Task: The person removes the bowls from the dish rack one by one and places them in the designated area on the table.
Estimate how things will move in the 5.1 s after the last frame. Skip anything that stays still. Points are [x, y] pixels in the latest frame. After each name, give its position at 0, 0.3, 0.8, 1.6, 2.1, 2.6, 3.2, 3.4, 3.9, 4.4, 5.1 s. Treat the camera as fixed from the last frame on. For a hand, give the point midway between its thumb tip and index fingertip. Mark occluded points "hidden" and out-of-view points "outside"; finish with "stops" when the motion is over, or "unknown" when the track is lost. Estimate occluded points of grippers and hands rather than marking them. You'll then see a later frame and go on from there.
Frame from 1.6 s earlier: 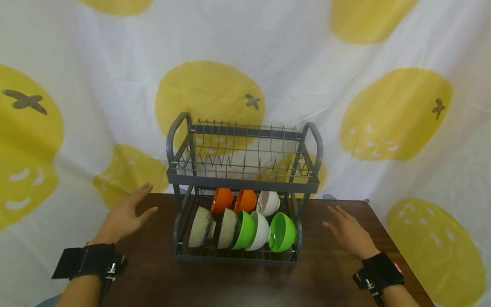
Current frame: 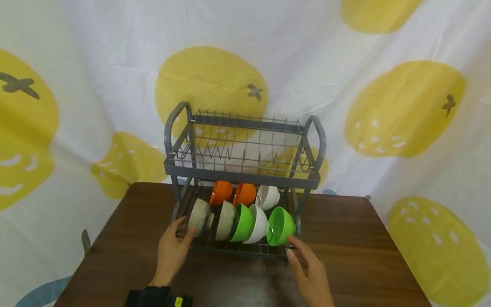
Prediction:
beige speckled ceramic bowl: [200, 217] [201, 218] [200, 217] [198, 219] [198, 215] [201, 218] [208, 231] [205, 234] [193, 241] [173, 255] [148, 278]
left hand: [191, 217] [194, 218] [195, 222] [190, 222] [189, 221] [192, 234] [191, 247] [190, 250] [177, 258] [159, 273] [137, 290]
right hand: [281, 237] [272, 236] [258, 232] [239, 236] [235, 230] [238, 216] [220, 246] [219, 248] [206, 253] [188, 267] [164, 286]

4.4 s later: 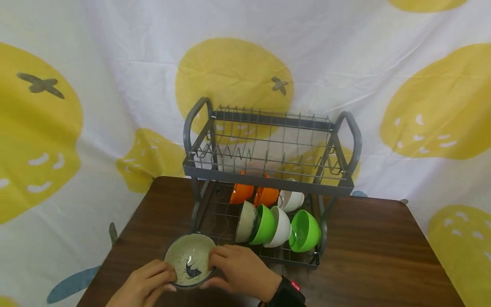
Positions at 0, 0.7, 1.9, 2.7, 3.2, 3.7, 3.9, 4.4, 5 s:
beige speckled ceramic bowl: [191, 260] [165, 280] [159, 285] [158, 290] [167, 282] stops
left hand: [178, 276] [157, 288] [154, 300] [155, 304] [164, 290] [201, 259] [213, 250] [232, 235] [242, 226]
right hand: [206, 270] [184, 286] [180, 291] [177, 297] [182, 285] [212, 266] [225, 263] [243, 259] [247, 263]

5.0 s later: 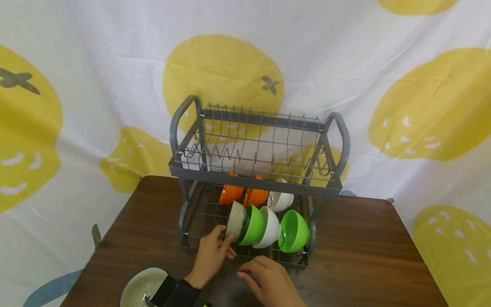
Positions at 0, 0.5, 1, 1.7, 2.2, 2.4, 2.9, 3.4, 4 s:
beige speckled ceramic bowl: [236, 222] [237, 222] [231, 220] [224, 216] [220, 215] [226, 225] [220, 236] [189, 249] [149, 281]
left hand: [231, 227] [231, 225] [223, 219] [217, 219] [213, 228] [212, 237] [201, 248] [173, 263] [141, 298]
right hand: [235, 265] [236, 265] [238, 268] [236, 265] [244, 236] [239, 234] [227, 253] [202, 264] [166, 290]

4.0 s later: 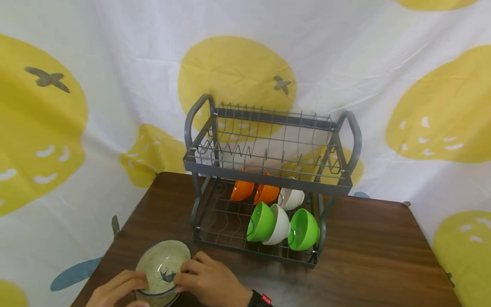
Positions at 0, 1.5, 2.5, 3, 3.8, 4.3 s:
beige speckled ceramic bowl: [163, 268] [157, 279] [158, 280] [162, 272] stops
left hand: [155, 285] [149, 293] [148, 292] [168, 271] [225, 236] [249, 231]
right hand: [178, 278] [170, 290] [171, 290] [183, 276] [241, 247] [273, 241]

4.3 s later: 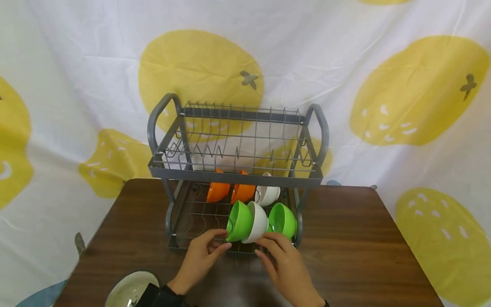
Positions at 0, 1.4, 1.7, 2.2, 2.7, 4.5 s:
green plastic bowl: [239, 222] [232, 219] [227, 215] [236, 241] [229, 248] [134, 288]
left hand: [228, 233] [221, 220] [219, 227] [221, 252] [211, 258] [116, 285]
right hand: [252, 240] [255, 236] [256, 231] [248, 245] [239, 262] [158, 296]

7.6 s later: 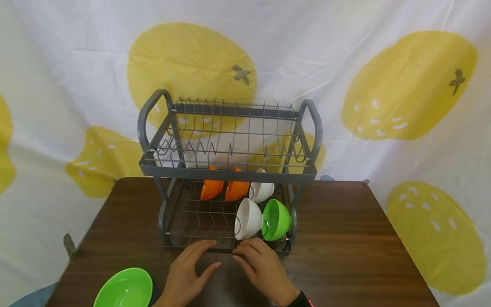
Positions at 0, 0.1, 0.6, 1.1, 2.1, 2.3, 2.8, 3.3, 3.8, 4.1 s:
white bowl: [248, 219] [248, 219] [248, 219] [249, 217] [248, 218] [246, 219] [250, 227] [246, 230] [223, 235] [200, 243]
left hand: [217, 246] [223, 243] [244, 225] [248, 225] [240, 226] [237, 230] [233, 236] [226, 238] [207, 250] [187, 260]
right hand: [230, 248] [234, 248] [250, 245] [255, 243] [261, 233] [264, 228] [256, 237] [251, 245] [231, 250] [211, 256]

